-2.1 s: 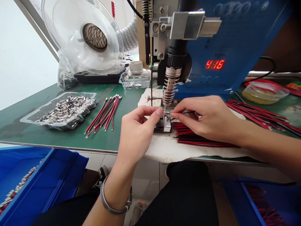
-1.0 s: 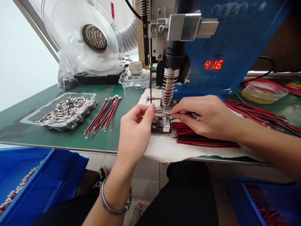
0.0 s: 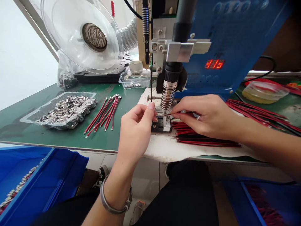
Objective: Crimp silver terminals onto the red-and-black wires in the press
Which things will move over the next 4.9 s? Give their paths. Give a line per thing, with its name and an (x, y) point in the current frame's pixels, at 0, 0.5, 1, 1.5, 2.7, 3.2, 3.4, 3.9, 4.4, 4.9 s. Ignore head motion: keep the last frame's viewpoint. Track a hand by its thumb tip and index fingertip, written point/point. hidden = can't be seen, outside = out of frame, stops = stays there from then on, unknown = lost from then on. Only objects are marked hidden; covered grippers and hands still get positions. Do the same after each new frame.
red-and-black wire with silver terminal: (181, 113) (181, 113) (181, 114) (191, 126) (100, 116) (97, 115) (97, 115) (97, 115) hidden hidden
red-and-black wire: hidden hidden hidden hidden hidden hidden hidden (194, 123) (191, 123) (184, 114)
small silver terminal: hidden hidden hidden hidden hidden hidden hidden hidden (92, 97) (156, 103)
left hand: (156, 102)/(156, 120) (157, 103)/(155, 121) (156, 103)/(155, 121) (195, 138)/(202, 147) (103, 110)/(97, 123) (104, 101)/(93, 110) (78, 95)/(67, 100) (77, 110)/(72, 111) (90, 101)/(87, 101) (163, 102)/(156, 107)
right hand: (176, 114)/(171, 119) (176, 114)/(171, 119) (177, 115)/(172, 121) (190, 123)/(194, 131) (187, 131)/(196, 132) (185, 129)/(193, 132) (185, 128)/(192, 132) (188, 125)/(191, 130) (187, 123)/(187, 127) (177, 115)/(176, 119)

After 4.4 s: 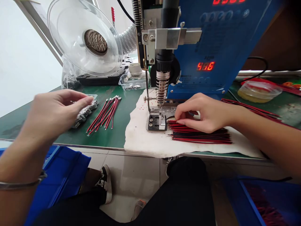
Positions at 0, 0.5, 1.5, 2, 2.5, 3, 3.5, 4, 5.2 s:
red-and-black wire: (184, 121) (178, 113) stops
small silver terminal: (93, 99) (151, 103) (159, 112) stops
left hand: (92, 102)/(89, 103) (156, 103)/(151, 107) (160, 108)/(157, 112) (159, 108)/(157, 111) (159, 109)/(156, 114) stops
right hand: (180, 121)/(181, 125) (171, 114)/(171, 118) (167, 113)/(171, 117) (167, 112)/(172, 118) (168, 113)/(173, 118) (168, 113)/(172, 119) (166, 112)/(171, 117) stops

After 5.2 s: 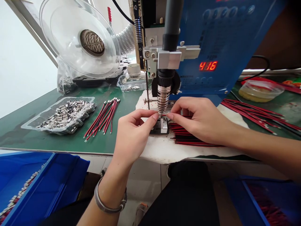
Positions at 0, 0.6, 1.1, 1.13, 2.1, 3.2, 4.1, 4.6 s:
red-and-black wire: (182, 116) (181, 116) (181, 116) (181, 116) (182, 115) (182, 116) (182, 116) (188, 117)
small silver terminal: (160, 116) (160, 116) (161, 116) (161, 116) (161, 116) (162, 117) (162, 117) (169, 108)
left hand: (161, 113)/(158, 117) (160, 113)/(158, 116) (161, 114)/(158, 118) (161, 114)/(158, 118) (161, 110)/(158, 118) (150, 104)/(153, 112) (148, 105)/(152, 113) (148, 110)/(148, 117)
right hand: (167, 115)/(173, 121) (167, 115)/(173, 121) (169, 116)/(173, 120) (169, 117)/(173, 120) (170, 116)/(170, 122) (170, 116)/(171, 123) (174, 116)/(173, 122) (183, 115)/(186, 121)

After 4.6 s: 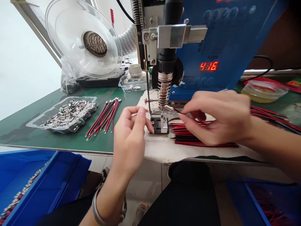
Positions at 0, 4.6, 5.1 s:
red-and-black wire: hidden (190, 121) (186, 114)
right hand: (182, 114)/(185, 121) (183, 118)/(181, 122) (174, 114)/(173, 117)

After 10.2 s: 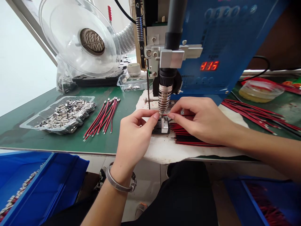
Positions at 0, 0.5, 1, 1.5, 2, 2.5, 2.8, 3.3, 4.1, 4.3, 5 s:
red-and-black wire: (182, 116) (182, 115) (182, 113) (182, 114) (181, 115) (182, 114) (182, 114) (182, 115) (182, 114) (186, 115) (186, 133)
small silver terminal: (161, 116) (161, 115) (161, 115) (162, 116) (162, 116) (162, 116) (162, 116) (162, 116) (162, 116) (164, 115) (165, 135)
left hand: (162, 112)/(160, 116) (161, 111)/(159, 116) (161, 110)/(159, 118) (163, 113)/(159, 117) (152, 110)/(152, 110) (153, 111)/(153, 111) (153, 111)/(154, 111) (154, 110)/(154, 111) (152, 109)/(151, 108) (144, 111)/(150, 126) (189, 136)/(190, 163)
right hand: (169, 115)/(172, 120) (169, 115)/(171, 119) (171, 115)/(171, 122) (171, 116)/(169, 122) (172, 116)/(170, 121) (172, 116)/(169, 121) (172, 115)/(169, 121) (173, 116)/(172, 120) (174, 116)/(172, 121) (177, 115)/(175, 122) (183, 131)/(186, 144)

